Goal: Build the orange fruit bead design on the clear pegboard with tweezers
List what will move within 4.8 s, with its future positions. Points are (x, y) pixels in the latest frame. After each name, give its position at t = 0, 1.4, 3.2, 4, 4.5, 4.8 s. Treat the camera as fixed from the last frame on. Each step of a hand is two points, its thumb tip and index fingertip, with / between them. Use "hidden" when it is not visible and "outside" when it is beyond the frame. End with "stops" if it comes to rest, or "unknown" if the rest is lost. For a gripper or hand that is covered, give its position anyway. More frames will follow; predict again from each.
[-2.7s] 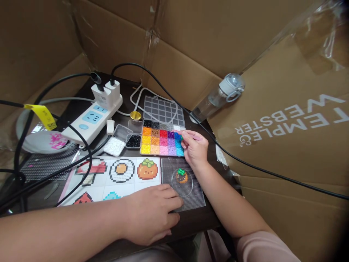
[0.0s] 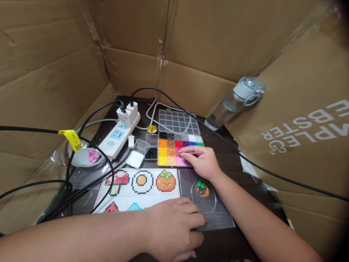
pink tweezers: (185, 152) (200, 154) (218, 192) stops
left hand: (197, 260)/(195, 241) (197, 259)/(195, 241) (173, 215)/(167, 194) (173, 214)/(166, 197) stops
right hand: (180, 153)/(179, 153) (195, 153)/(193, 153) (214, 192)/(212, 192) stops

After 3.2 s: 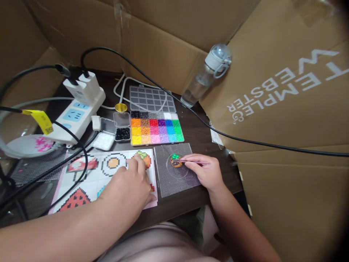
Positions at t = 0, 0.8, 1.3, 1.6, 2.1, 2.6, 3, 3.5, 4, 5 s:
pink tweezers: (188, 161) (187, 162) (187, 162) (187, 162) (195, 161) (194, 164) (194, 163) (195, 163) (194, 163) (205, 149)
right hand: (184, 162)/(183, 161) (184, 162)/(182, 162) (184, 163)/(183, 163) (184, 162)/(182, 163) (193, 162)/(192, 162) (191, 164)/(190, 165) (192, 163)/(192, 164) (195, 165)/(195, 165) (193, 165)/(193, 165) (207, 150)/(207, 148)

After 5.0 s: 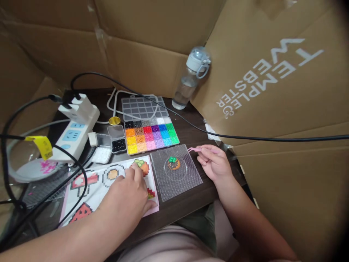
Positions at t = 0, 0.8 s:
pink tweezers: (198, 149) (189, 130)
right hand: (200, 150)/(200, 148) (194, 125)/(198, 128)

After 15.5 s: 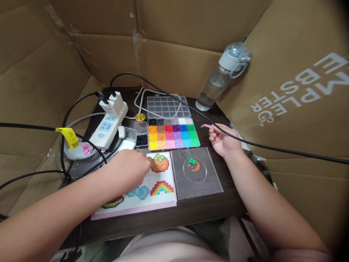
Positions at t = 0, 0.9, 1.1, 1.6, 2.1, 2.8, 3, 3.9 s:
pink tweezers: (210, 127) (208, 130) (206, 134) (212, 133) (213, 132) (204, 126) (189, 125) (167, 131)
right hand: (212, 127)/(215, 126) (209, 132)/(209, 129) (209, 135)/(209, 131) (210, 135)/(210, 131) (211, 133)/(214, 128) (207, 123)/(208, 124) (189, 124)/(189, 123) (161, 132)/(162, 133)

